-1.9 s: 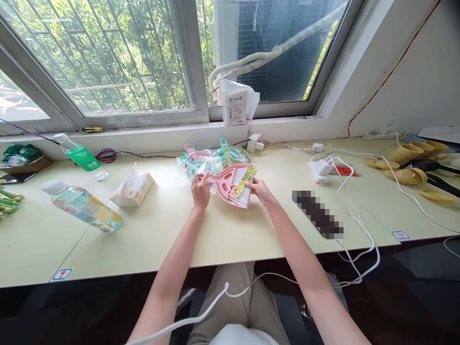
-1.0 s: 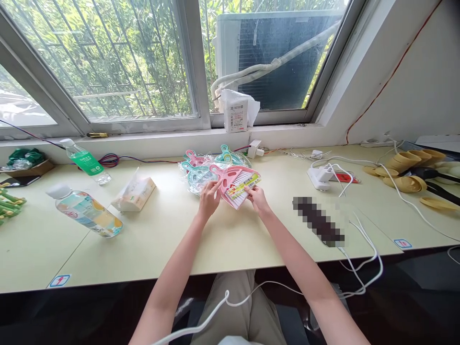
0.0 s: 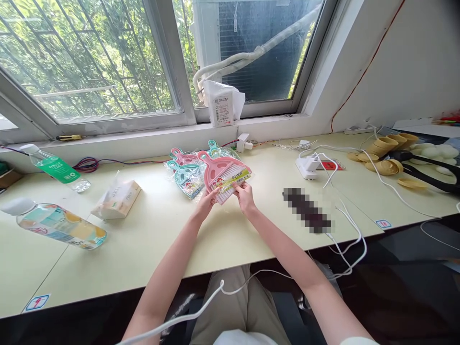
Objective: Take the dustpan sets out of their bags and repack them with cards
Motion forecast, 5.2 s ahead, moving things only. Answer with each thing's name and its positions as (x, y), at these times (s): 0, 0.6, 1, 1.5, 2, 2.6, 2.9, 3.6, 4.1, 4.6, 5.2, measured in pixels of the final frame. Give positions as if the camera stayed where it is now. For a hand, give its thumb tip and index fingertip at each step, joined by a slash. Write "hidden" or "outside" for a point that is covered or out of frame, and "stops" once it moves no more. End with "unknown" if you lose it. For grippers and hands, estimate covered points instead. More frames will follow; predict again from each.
pink dustpan: (224, 175) (225, 174) (226, 172) (226, 173) (210, 176) (219, 180) (221, 179) (241, 185) (225, 175) (221, 160) (222, 157)
pink hand brush with white bristles: (222, 173) (223, 172) (225, 170) (224, 171) (209, 173) (219, 177) (220, 177) (240, 182) (224, 173) (221, 158) (222, 154)
yellow printed label card: (232, 180) (232, 179) (233, 179) (233, 180) (216, 181) (224, 185) (224, 183) (243, 192) (227, 181) (223, 166) (223, 164)
clear plastic bag: (221, 176) (224, 177) (227, 177) (227, 178) (214, 183) (221, 183) (221, 181) (242, 187) (225, 177) (222, 162) (223, 159)
left hand: (220, 188)/(220, 181) (219, 187)/(216, 178) (224, 189)/(221, 179) (225, 192)/(224, 182) (203, 187)/(204, 181) (214, 192)/(216, 196) (215, 191)/(217, 186) (230, 198)/(228, 190) (217, 186)/(211, 177) (213, 171)/(203, 161) (215, 169)/(204, 160)
right hand: (232, 182)/(234, 180) (234, 181)/(235, 179) (235, 180)/(236, 177) (232, 184)/(234, 179) (243, 177)/(240, 171) (241, 177)/(239, 174) (240, 179)/(241, 169) (257, 191)/(258, 183) (243, 180)/(244, 170) (237, 166)/(238, 161) (237, 164)/(238, 160)

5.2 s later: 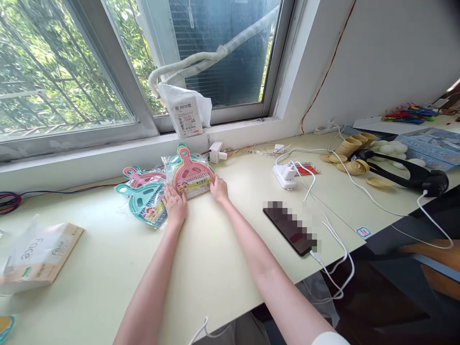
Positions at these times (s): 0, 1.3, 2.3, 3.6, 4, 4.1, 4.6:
pink dustpan: (192, 175) (191, 200) (180, 208) (178, 225) (196, 199) (196, 199) (191, 218)
pink hand brush with white bristles: (191, 172) (190, 197) (178, 205) (178, 223) (195, 197) (195, 197) (188, 215)
yellow printed label card: (194, 183) (196, 210) (194, 218) (198, 228) (209, 207) (209, 207) (238, 186)
clear plastic bag: (193, 177) (195, 202) (181, 207) (171, 218) (110, 227) (115, 223) (114, 236)
left hand: (184, 193)/(169, 182) (165, 213)/(164, 204) (160, 212)/(163, 206) (152, 215)/(154, 212) (101, 224)/(63, 234) (116, 219)/(88, 218) (174, 214)/(178, 208)
right hand: (210, 181)/(212, 176) (217, 194)/(215, 194) (199, 208)/(201, 204) (197, 219)/(197, 206) (213, 199)/(217, 193) (212, 200)/(216, 194) (245, 184)/(234, 195)

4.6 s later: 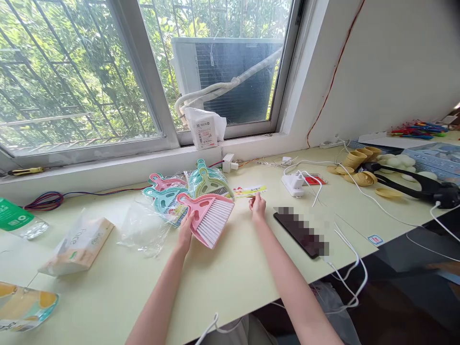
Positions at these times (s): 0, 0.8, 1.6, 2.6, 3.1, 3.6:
pink dustpan: (209, 217) (220, 236) (202, 223) (206, 228) (217, 234) (223, 240)
pink hand brush with white bristles: (207, 214) (219, 231) hidden (239, 218) (217, 228) (223, 234)
yellow printed label card: (250, 191) (273, 187) stops
left hand: (196, 211)/(198, 208) (210, 215)/(217, 212) (187, 212)/(192, 209) (194, 215)/(196, 220) (212, 220)/(214, 215) (217, 223)/(217, 229)
right hand: (257, 189)/(247, 199) (221, 208)/(221, 218) unknown

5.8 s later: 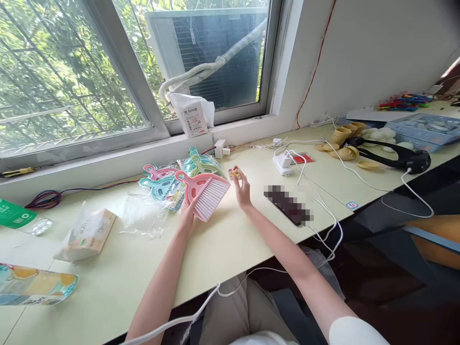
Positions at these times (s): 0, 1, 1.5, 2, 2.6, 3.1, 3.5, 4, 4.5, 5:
pink dustpan: (205, 194) (202, 187) (212, 182) (213, 182) (209, 193) (198, 200) (203, 192) stops
pink hand brush with white bristles: (203, 191) (201, 186) (210, 181) (211, 180) (207, 192) (197, 198) (202, 191) stops
yellow printed label card: (235, 174) (210, 194) (219, 187) (220, 187) (215, 193) (205, 202) (209, 197) stops
clear plastic bag: (144, 215) (144, 215) (138, 218) (164, 190) (163, 193) (165, 191) (182, 190) (186, 191) (189, 189) (195, 189)
left hand: (199, 196)/(195, 187) (202, 199)/(191, 184) (168, 201)/(143, 201) (188, 204)/(184, 189) (174, 203)/(175, 197) (173, 199)/(174, 192) (192, 199)/(193, 193) (196, 201)/(200, 192) (178, 195)/(166, 194) (185, 193)/(192, 185)
right hand: (233, 178)/(233, 168) (210, 195)/(215, 182) (221, 190)/(224, 183) (222, 188)/(225, 182) (220, 194)/(220, 186) (210, 201)/(210, 193) (211, 199)/(212, 194) stops

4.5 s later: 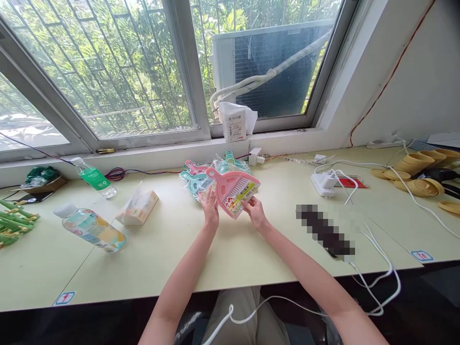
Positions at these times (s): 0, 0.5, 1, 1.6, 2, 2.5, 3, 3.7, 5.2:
pink dustpan: (234, 191) (236, 191) (239, 188) (231, 196) (229, 200) (230, 202) (227, 201) (230, 201) (233, 200)
pink hand brush with white bristles: (233, 189) (234, 189) (238, 186) (230, 193) (229, 196) (229, 197) (226, 197) (229, 197) (231, 197)
yellow printed label card: (241, 196) (243, 197) (246, 194) (238, 201) stops
clear plastic bag: (222, 188) (228, 189) (233, 188) (221, 196) (220, 200) (220, 202) (217, 202) (218, 202) (220, 201)
left hand: (213, 191)/(201, 187) (219, 190)/(225, 185) (231, 195)/(228, 184) (228, 197)/(224, 191) (232, 201)/(231, 192) (231, 203)/(235, 199) (233, 205)/(238, 196) (230, 208)/(237, 196) (230, 205)/(237, 194)

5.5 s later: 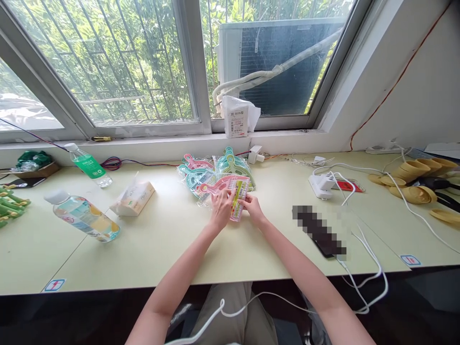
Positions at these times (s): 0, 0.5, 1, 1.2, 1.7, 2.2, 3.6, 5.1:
pink dustpan: (229, 196) (225, 195) (226, 199) (224, 200) (224, 201) (236, 186) (232, 186) (244, 181)
pink hand brush with white bristles: (229, 192) (224, 191) (225, 194) (223, 196) (223, 195) (235, 184) (231, 184) (244, 178)
yellow printed label card: (236, 197) (235, 197) (235, 200) (233, 200) (235, 201) (245, 191) (236, 193) (245, 189)
clear plastic bag: (217, 196) (216, 197) (216, 201) (214, 201) (212, 204) (218, 184) (234, 193) (244, 185)
left hand: (228, 202)/(237, 190) (231, 200)/(234, 188) (229, 199)/(231, 186) (228, 199)/(232, 189) (230, 200)/(233, 191) (219, 190)/(200, 183) (224, 193)/(223, 186) (236, 197)/(228, 180)
right hand: (238, 200)/(237, 195) (236, 201)/(234, 195) (235, 202)/(234, 197) (235, 203)/(234, 198) (234, 205)/(232, 201) (244, 195)/(245, 191) (251, 188)/(247, 192) (258, 189)/(260, 187)

